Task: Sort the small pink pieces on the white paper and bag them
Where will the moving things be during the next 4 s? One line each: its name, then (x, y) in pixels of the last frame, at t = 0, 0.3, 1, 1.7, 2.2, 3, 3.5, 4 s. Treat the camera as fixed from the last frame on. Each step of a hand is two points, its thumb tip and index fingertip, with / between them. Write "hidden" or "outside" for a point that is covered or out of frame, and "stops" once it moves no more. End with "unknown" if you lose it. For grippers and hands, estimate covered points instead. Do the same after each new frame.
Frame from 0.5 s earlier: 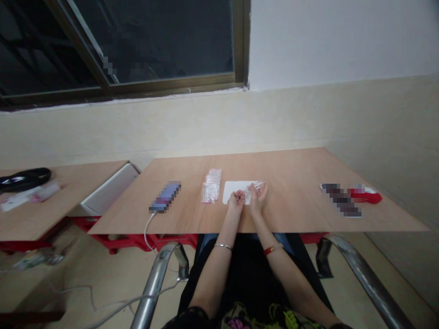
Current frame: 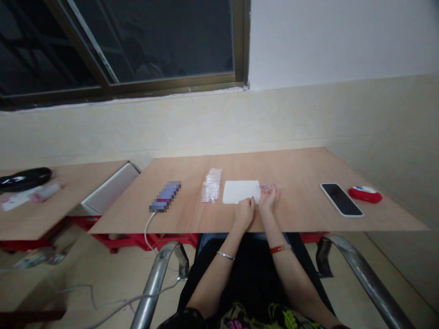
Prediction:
small clear zip bag: (211, 192) (211, 192) (211, 192) (211, 192) (211, 192) (210, 188) (216, 183) (243, 187)
left hand: (253, 197)/(253, 206) (259, 203)/(254, 207) (250, 187)/(248, 191) (246, 188)/(246, 189) (247, 188)/(246, 189) (216, 192)/(199, 188) (222, 186)/(214, 178) (239, 189)/(240, 177)
right hand: (272, 185)/(272, 186) (284, 186)/(282, 187) (268, 181)/(276, 178) (264, 183)/(265, 176) (263, 183)/(265, 176) (269, 179)/(271, 175) (258, 174)/(254, 177) (248, 186)/(248, 189)

